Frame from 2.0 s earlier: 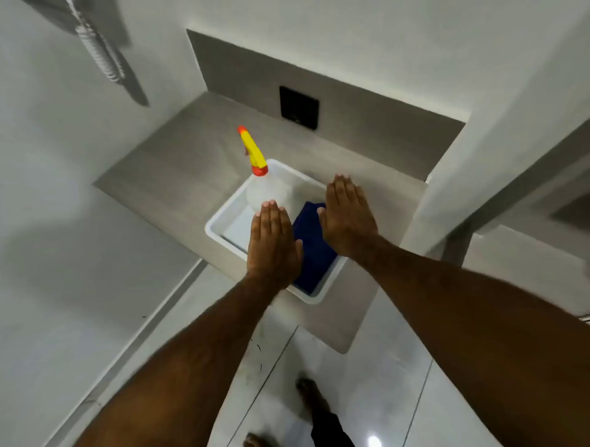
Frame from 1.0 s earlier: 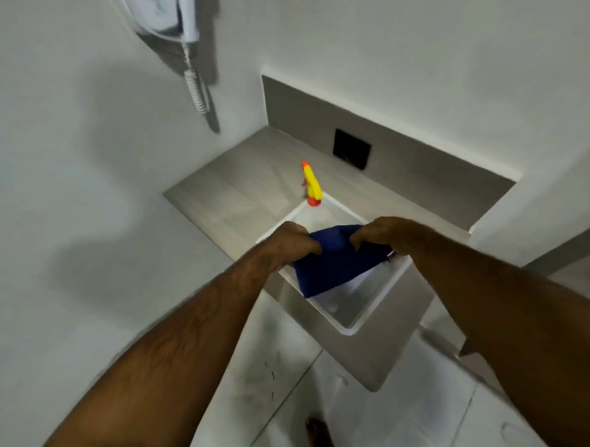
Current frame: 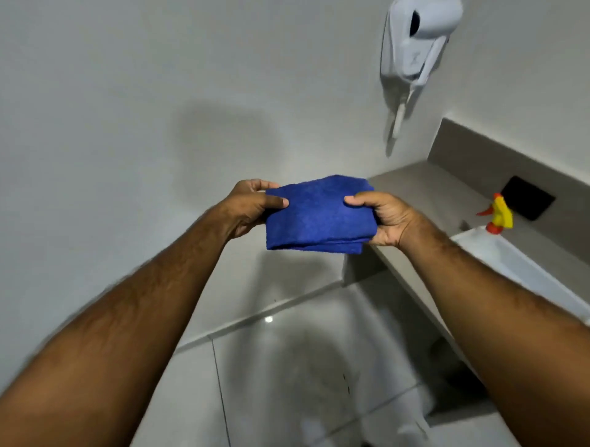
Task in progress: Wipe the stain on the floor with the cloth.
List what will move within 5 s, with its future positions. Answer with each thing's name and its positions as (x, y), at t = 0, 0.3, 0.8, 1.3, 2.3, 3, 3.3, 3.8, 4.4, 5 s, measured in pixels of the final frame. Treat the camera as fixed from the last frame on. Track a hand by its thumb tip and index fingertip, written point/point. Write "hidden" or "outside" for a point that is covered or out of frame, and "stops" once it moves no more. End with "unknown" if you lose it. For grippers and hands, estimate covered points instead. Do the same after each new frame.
blue cloth: (320, 215) (346, 260) (369, 346) (362, 375) (362, 404) (334, 391) (339, 419) (339, 409) (340, 386) (319, 354)
left hand: (287, 206)/(281, 194) (298, 259)/(283, 248) (308, 368)/(292, 353) (313, 414)/(300, 399) (307, 415)/(293, 396) (301, 407)/(289, 392) (301, 406)/(289, 392) (301, 406)/(290, 391) (296, 391)/(285, 378) (291, 369)/(280, 356)
right hand: (343, 206)/(330, 197) (349, 257)/(344, 251) (370, 345)/(368, 341) (366, 387)/(365, 375) (350, 415)/(346, 394) (318, 397)/(317, 381) (335, 436)/(321, 424) (330, 424)/(320, 408) (326, 392)/(325, 374) (304, 359)/(305, 344)

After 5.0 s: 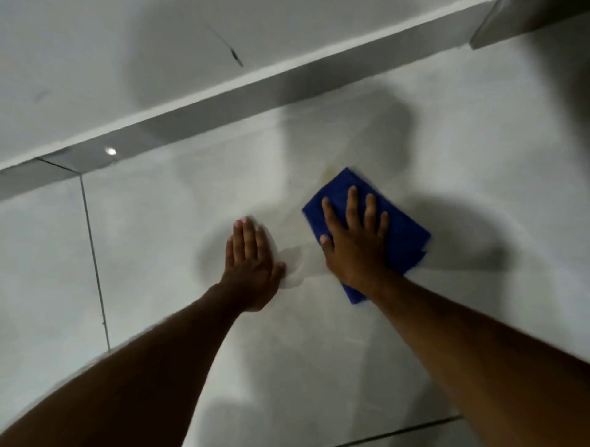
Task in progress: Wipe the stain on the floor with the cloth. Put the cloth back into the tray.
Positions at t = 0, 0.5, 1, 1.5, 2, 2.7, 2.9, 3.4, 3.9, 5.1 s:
blue cloth: (367, 232) (349, 222) (410, 316) (426, 364) (397, 377) (400, 370) (420, 382) hidden hidden hidden
left hand: (282, 261)/(254, 225) (281, 263)/(254, 226) (297, 301)/(276, 258) (303, 368)/(282, 323) (309, 374)/(283, 327) (360, 369)/(335, 358) (395, 390)/(395, 385) unknown
right hand: (322, 239)/(327, 200) (317, 244)/(303, 208) (376, 339)/(365, 297) (396, 396)/(375, 358) (373, 416)/(348, 379) (441, 377)/(484, 374) (437, 378)/(433, 371) unknown

